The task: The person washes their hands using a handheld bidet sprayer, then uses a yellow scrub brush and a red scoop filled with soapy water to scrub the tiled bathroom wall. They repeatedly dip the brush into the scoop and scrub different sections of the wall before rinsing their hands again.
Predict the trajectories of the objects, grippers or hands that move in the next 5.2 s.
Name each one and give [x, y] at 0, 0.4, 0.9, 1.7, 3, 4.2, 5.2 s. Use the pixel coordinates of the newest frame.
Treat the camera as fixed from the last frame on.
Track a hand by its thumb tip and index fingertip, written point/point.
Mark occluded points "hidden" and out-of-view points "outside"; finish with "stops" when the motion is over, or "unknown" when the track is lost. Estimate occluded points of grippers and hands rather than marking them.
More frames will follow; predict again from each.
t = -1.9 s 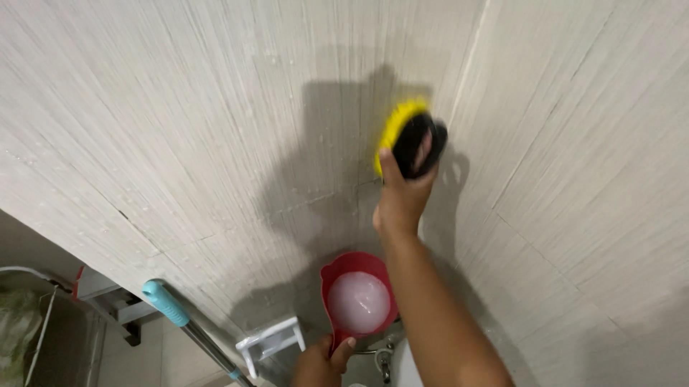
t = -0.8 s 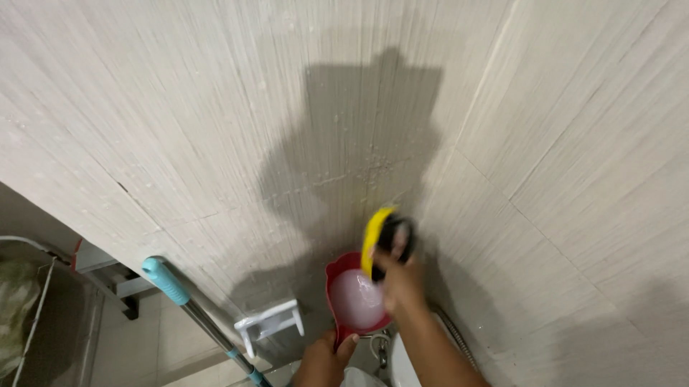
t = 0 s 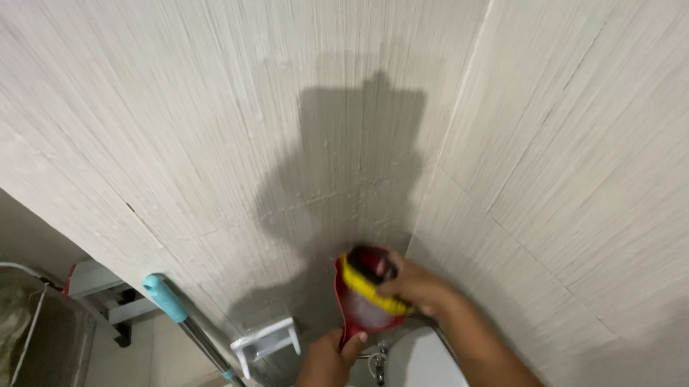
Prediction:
yellow scrub brush with black handle: [374, 282] [442, 129] [461, 107] [319, 92] [304, 316] [261, 145] [284, 359]
red plastic scoop: [369, 299] [372, 268] [376, 268] [369, 266] [299, 301] [285, 327] [283, 360]
left hand: [361, 336]/[349, 339] [362, 309]/[351, 320] [365, 310]/[355, 324] [362, 310]/[355, 325] [303, 361]/[294, 357] [283, 378]/outside outside
right hand: [378, 292]/[379, 262] [408, 148]/[441, 130] [424, 135]/[455, 120] [315, 134]/[343, 76] [325, 316]/[296, 301] [262, 166]/[267, 126] [305, 354]/[290, 338]

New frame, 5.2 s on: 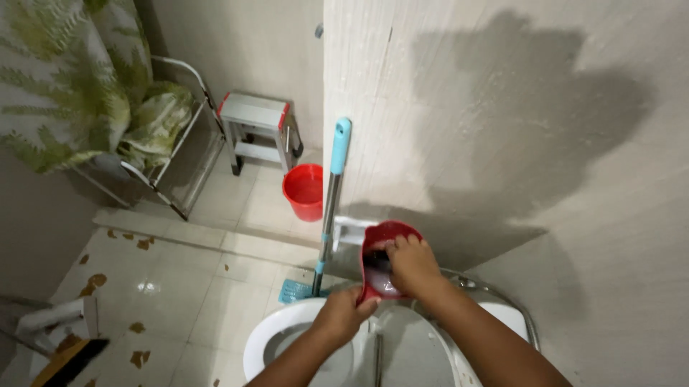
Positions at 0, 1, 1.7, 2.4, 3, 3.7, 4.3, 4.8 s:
yellow scrub brush with black handle: [379, 260] [370, 200] [380, 210] [407, 206] [385, 263] [483, 186] [556, 218] [529, 243]
red plastic scoop: [388, 258] [355, 248] [363, 253] [376, 257] [396, 265] [421, 264] [446, 274] [448, 277]
left hand: [378, 302]/[371, 304] [337, 278]/[332, 282] [345, 282]/[338, 287] [357, 287]/[352, 289] [377, 299]/[369, 299] [404, 294]/[398, 295] [424, 300]/[416, 301] [426, 304]/[421, 302]
right hand: [398, 265]/[390, 247] [381, 212]/[374, 191] [395, 217]/[383, 201] [415, 215]/[411, 199] [393, 279]/[399, 263] [460, 189]/[486, 185] [539, 210]/[561, 210] [517, 237]/[531, 241]

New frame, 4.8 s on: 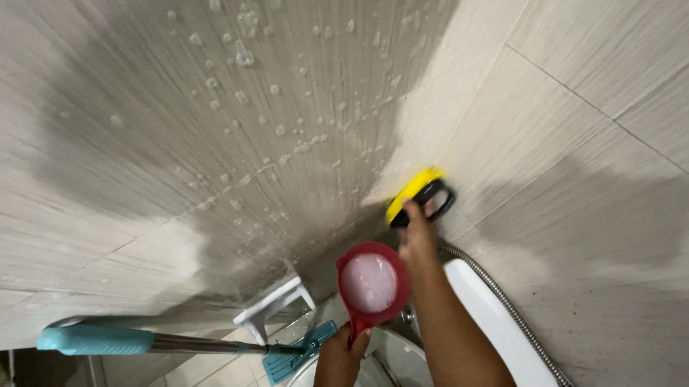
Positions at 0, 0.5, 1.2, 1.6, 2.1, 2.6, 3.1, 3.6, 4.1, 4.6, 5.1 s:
yellow scrub brush with black handle: [420, 198] [440, 158] [433, 165] [236, 238] [436, 108] [256, 274] [276, 352] [239, 287] [275, 297] [262, 309] [300, 308]
red plastic scoop: [372, 283] [368, 289] [368, 291] [354, 277] [328, 298] [296, 327] [273, 344] [278, 352] [276, 359] [283, 366] [288, 361]
left hand: [367, 331]/[363, 328] [364, 338]/[358, 330] [362, 343]/[356, 336] [343, 342]/[339, 338] [324, 352]/[322, 348] [295, 381]/[293, 375] outside outside outside outside outside
right hand: [406, 202]/[421, 192] [422, 160]/[439, 144] [415, 165]/[432, 150] [243, 248]/[260, 206] [405, 115]/[433, 94] [272, 279]/[256, 262] [290, 348]/[278, 335] [261, 293]/[237, 270] [295, 297]/[272, 287] [289, 304]/[264, 293] [321, 315]/[304, 289]

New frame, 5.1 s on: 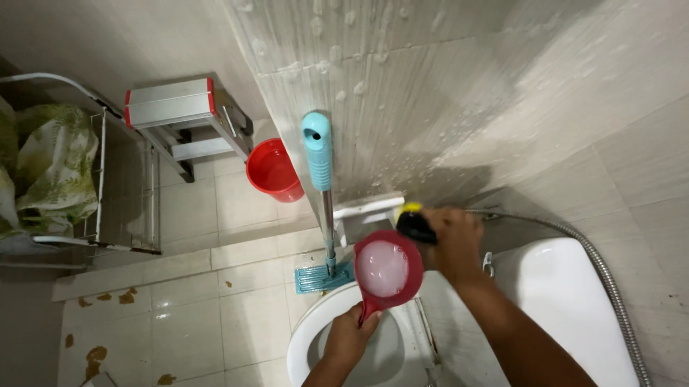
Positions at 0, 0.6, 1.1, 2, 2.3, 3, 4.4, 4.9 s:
yellow scrub brush with black handle: [416, 225] [408, 225] [423, 188] [393, 179] [387, 212] [383, 207] [400, 212] [410, 244]
red plastic scoop: [388, 269] [405, 256] [406, 249] [396, 245] [387, 252] [386, 254] [390, 251] [423, 241]
left hand: [378, 313]/[374, 312] [396, 300]/[391, 292] [398, 296]/[394, 290] [389, 290]/[384, 286] [384, 294]/[379, 296] [380, 299]/[380, 297] [384, 293]/[379, 289] [417, 292]/[411, 283]
right hand: [433, 238]/[428, 208] [417, 246]/[412, 210] [436, 194]/[433, 179] [411, 183]/[404, 167] [408, 220]/[386, 197] [397, 231]/[391, 193] [410, 224]/[400, 198] [423, 244]/[407, 227]

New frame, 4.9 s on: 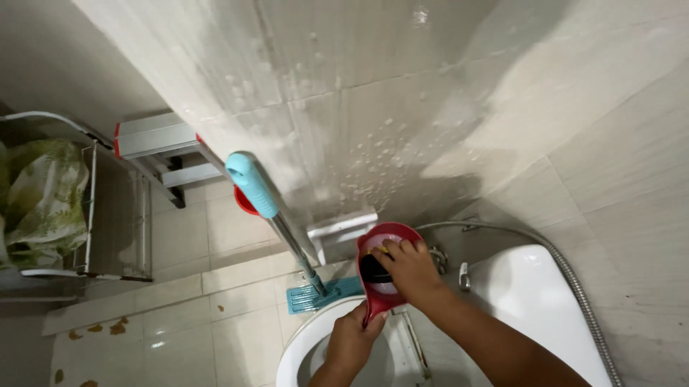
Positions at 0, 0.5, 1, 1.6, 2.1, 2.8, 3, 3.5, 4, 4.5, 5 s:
yellow scrub brush with black handle: [378, 267] [468, 158] [424, 199] [506, 147] [467, 246] [604, 115] [653, 70] [556, 160] [659, 94] [513, 171] [419, 218]
red plastic scoop: [389, 263] [426, 245] [418, 245] [443, 237] [472, 231] [491, 238] [496, 233] [476, 238] [485, 234] [451, 234] [407, 267]
left hand: [383, 315]/[379, 306] [417, 295]/[414, 298] [413, 284]/[411, 293] [436, 279]/[432, 280] [468, 282]/[458, 279] [480, 281]/[471, 279] [483, 280]/[476, 277] [467, 280]/[458, 273] [475, 276]/[466, 275] [449, 281]/[442, 277] [409, 309]/[405, 308]
right hand: [390, 266]/[374, 250] [473, 168]/[483, 137] [430, 207]/[421, 194] [519, 154]/[529, 133] [478, 263]/[482, 240] [559, 147]/[618, 94] [585, 99]/[671, 48] [547, 153]/[573, 151] [639, 94]/outside [507, 166]/[530, 172] [415, 216]/[431, 207]

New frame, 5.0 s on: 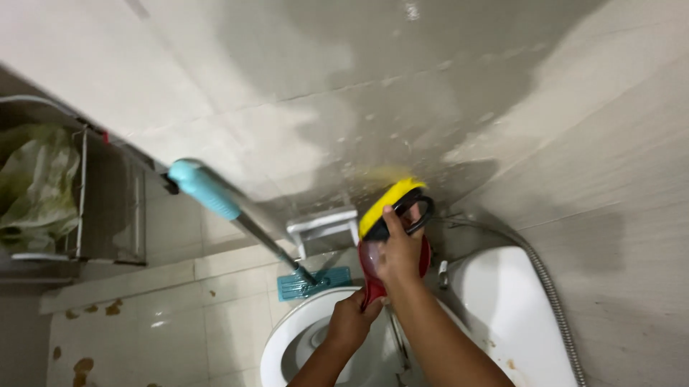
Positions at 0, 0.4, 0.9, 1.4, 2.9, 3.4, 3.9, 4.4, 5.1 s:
yellow scrub brush with black handle: [395, 210] [373, 229] [330, 234] [330, 234] [559, 382] outside stops
red plastic scoop: [383, 258] [344, 281] [310, 296] [310, 298] outside outside outside stops
left hand: [381, 300]/[378, 298] [332, 327]/[331, 324] [296, 343]/[295, 340] [289, 342]/[288, 336] outside outside outside/[539, 379] outside/[542, 385] outside/[544, 368]
right hand: [390, 209]/[409, 199] [361, 230]/[383, 217] [317, 241]/[339, 230] [320, 245]/[336, 231] outside outside outside outside outside

